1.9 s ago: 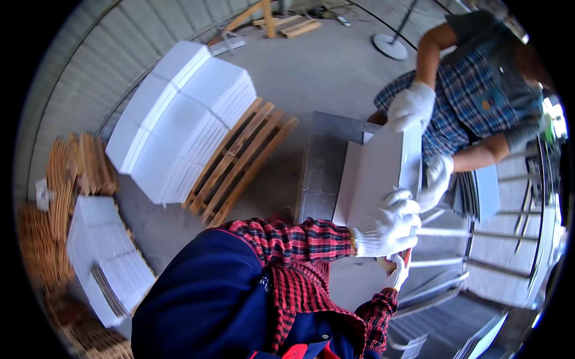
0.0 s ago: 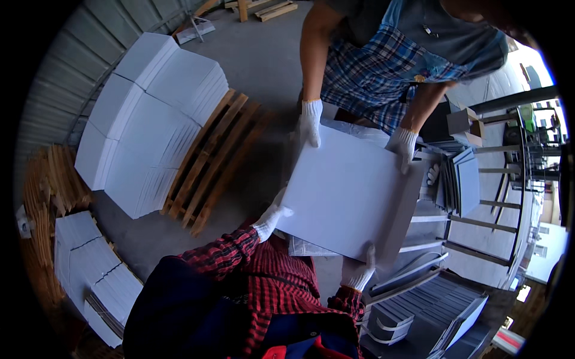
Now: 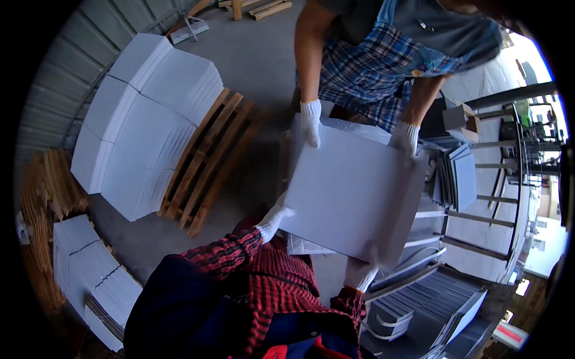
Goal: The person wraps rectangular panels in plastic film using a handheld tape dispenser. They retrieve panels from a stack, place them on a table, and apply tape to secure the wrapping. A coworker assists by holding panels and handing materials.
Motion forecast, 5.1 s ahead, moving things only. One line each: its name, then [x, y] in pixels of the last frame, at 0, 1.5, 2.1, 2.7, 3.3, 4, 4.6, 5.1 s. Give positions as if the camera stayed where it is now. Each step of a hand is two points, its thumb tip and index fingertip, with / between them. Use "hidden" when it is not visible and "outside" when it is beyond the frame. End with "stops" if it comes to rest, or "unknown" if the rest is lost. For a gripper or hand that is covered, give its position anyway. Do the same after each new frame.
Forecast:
white cardboard box: [352, 193] [360, 169] [355, 174] [359, 154] [337, 160] [329, 153] [358, 175] [358, 175]
red tape dispenser: hidden [397, 235] [397, 235] [397, 235] [397, 235] [379, 254] [403, 296] [409, 293]
left hand: [294, 213]/[295, 193] [372, 211]/[370, 176] [390, 205]/[400, 188] [401, 248]/[413, 228] [391, 235]/[391, 232] [395, 235]/[390, 230] [425, 281]/[424, 272] [429, 270]/[418, 267]
right hand: [375, 248]/[373, 240] [372, 243]/[377, 230] [375, 249]/[385, 235] [357, 250]/[373, 240] [388, 263]/[398, 257] [381, 259]/[387, 249] [400, 307]/[422, 297] [405, 303]/[425, 296]

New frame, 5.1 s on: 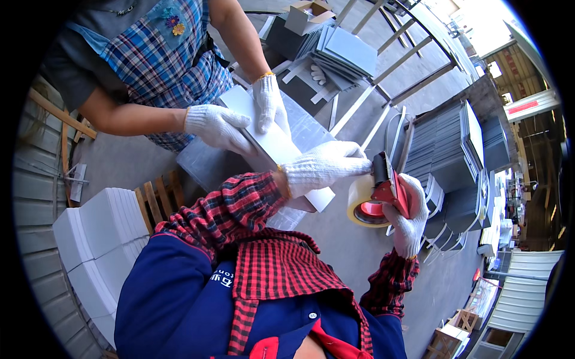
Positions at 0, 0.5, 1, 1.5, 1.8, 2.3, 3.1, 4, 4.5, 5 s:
white cardboard box: [272, 148] [272, 148] [272, 148] [272, 148] [272, 148] [272, 148] [251, 135] [257, 140] [256, 139] [239, 186]
red tape dispenser: [377, 196] [366, 200] [299, 174] [278, 159] [276, 160] [351, 246] [341, 248] [345, 238] [331, 168] [333, 159]
left hand: [369, 163]/[363, 169] [348, 158]/[346, 164] [220, 82]/[216, 82] [232, 101]/[235, 99] [212, 90]/[214, 79] [265, 171]/[284, 143] [306, 215]/[327, 179] [310, 210]/[324, 204] [326, 176]/[317, 166] [278, 208]/[225, 200]
right hand: [385, 206]/[399, 181] [370, 224]/[382, 187] [314, 205]/[314, 164] [292, 189]/[289, 149] [292, 190]/[284, 153] [355, 264]/[357, 238] [344, 265]/[344, 245] [348, 237]/[344, 222] [334, 170]/[331, 155] [330, 153]/[325, 140]

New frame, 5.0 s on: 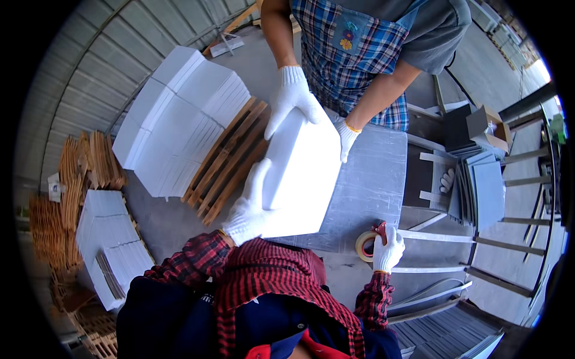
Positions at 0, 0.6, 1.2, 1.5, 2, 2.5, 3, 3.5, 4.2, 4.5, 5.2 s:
white cardboard box: [301, 175] [304, 174] [331, 184] [313, 184] [208, 188] [180, 177] [177, 176] [169, 169] [166, 163] stops
red tape dispenser: [371, 243] [394, 247] stops
left hand: [283, 212]/[264, 163] [253, 179]/[254, 174] [261, 180]/[268, 177] [241, 182]/[248, 178] [159, 190]/[165, 186] [143, 175]/[146, 171] [157, 192]/[160, 196] [151, 182]/[156, 186] [164, 221]/[162, 221] [196, 225]/[197, 221] [288, 275]/[288, 268]
right hand: [378, 238]/[388, 226] [325, 195]/[330, 197] [341, 197]/[346, 203] [316, 199]/[322, 205] [210, 194]/[218, 200] [181, 184]/[188, 190] [176, 180]/[181, 186] [170, 176]/[175, 183] [198, 248]/[206, 248] [241, 310]/[245, 310] [271, 336]/[273, 331]

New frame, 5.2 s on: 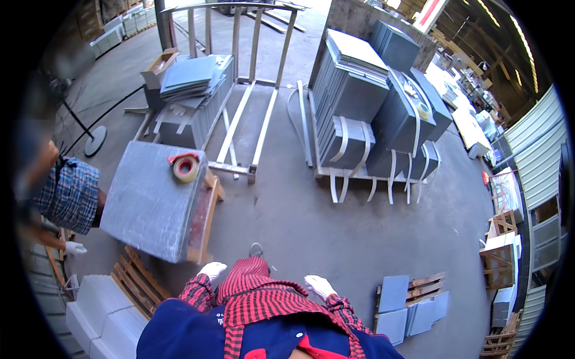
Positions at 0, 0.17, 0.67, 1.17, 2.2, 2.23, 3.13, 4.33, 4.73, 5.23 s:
grey square stone panel: [347, 154] [347, 154] [347, 154] [347, 154] [347, 153] [347, 154] [346, 169] [278, 173] [270, 190] [237, 214]
left hand: [227, 265]/[226, 266] [231, 235]/[229, 237] [256, 202]/[253, 201] [305, 185]/[296, 189] [318, 181]/[309, 185] [319, 181]/[310, 185] [327, 181]/[317, 186] [247, 199]/[257, 206] [258, 204]/[259, 206] [247, 217]/[245, 222]
right hand: [307, 281]/[307, 280] [323, 274]/[324, 272] [338, 225]/[347, 225] [347, 156]/[353, 146] [352, 156]/[351, 146] [352, 156]/[352, 146] [354, 166]/[352, 164] [307, 150]/[299, 155] [288, 158]/[288, 167] [246, 191]/[236, 180]

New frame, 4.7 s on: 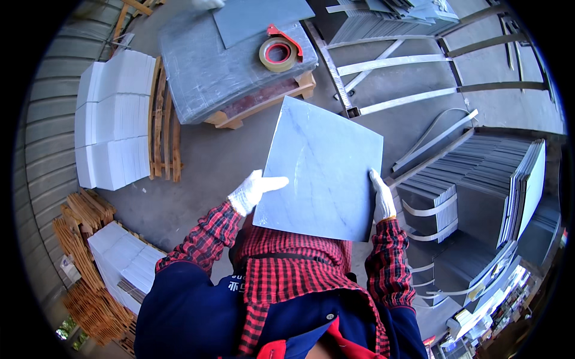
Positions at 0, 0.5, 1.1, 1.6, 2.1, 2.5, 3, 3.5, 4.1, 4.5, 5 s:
grey square stone panel: [322, 171] [261, 159] [178, 121] [167, 110] [174, 59] [179, 72] [184, 87] [189, 100] [193, 102] [178, 94] [171, 90]
spare white work glove: [493, 270] [493, 270] [493, 270] [493, 270] [493, 270] [493, 270] [493, 275] [491, 275] [402, 167] [221, 127] [185, 127]
left hand: [283, 182]/[287, 178] [243, 195]/[244, 188] [147, 144]/[160, 140] [136, 116]/[144, 121] [234, 92]/[218, 93] [269, 90]/[251, 88] [243, 75]/[221, 77] [187, 76]/[167, 85] [164, 110]/[154, 114] [166, 108]/[167, 103] [125, 133]/[157, 113]
right hand: [372, 173]/[365, 173] [297, 150]/[306, 124] [327, 135]/[327, 130] [444, 196]/[444, 191] [482, 255]/[484, 261] [492, 270]/[495, 275] [488, 277]/[491, 278] [485, 274]/[487, 277] [419, 175]/[407, 162] [241, 142]/[226, 137] [174, 155]/[166, 146]

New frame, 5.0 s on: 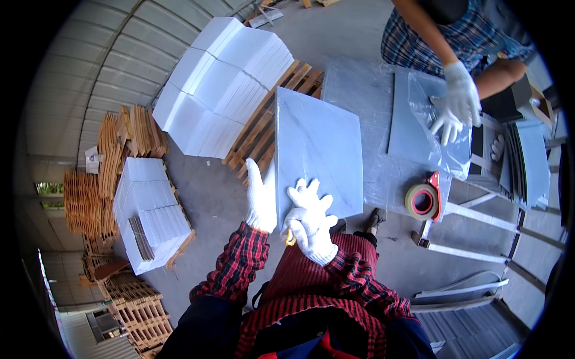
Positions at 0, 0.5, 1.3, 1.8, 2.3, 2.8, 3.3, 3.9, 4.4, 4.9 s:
grey square stone panel: [318, 154] [317, 161] [322, 159] [312, 167] [327, 163] [370, 146] [404, 161] [434, 156] [436, 127] [433, 124]
spare white work glove: [309, 202] [310, 91] [329, 171] [354, 185] [365, 233] [396, 239] [398, 239] [426, 234] [437, 194] [435, 190]
left hand: [246, 160]/[286, 155] [291, 170]/[281, 158] [268, 158]/[286, 154] [293, 171]/[291, 168] [317, 165]/[320, 159] [365, 144]/[356, 133] [346, 178]/[350, 185] [384, 162]/[386, 170] [397, 130]/[397, 137] [397, 130]/[389, 134]
right hand: [285, 221]/[282, 206] [301, 93]/[299, 79] [309, 182]/[314, 153] [344, 183]/[350, 168] [374, 215]/[376, 211] [364, 209]/[379, 180] [409, 203]/[405, 198] [445, 207]/[440, 204] [451, 169]/[445, 167] [446, 161]/[439, 162]

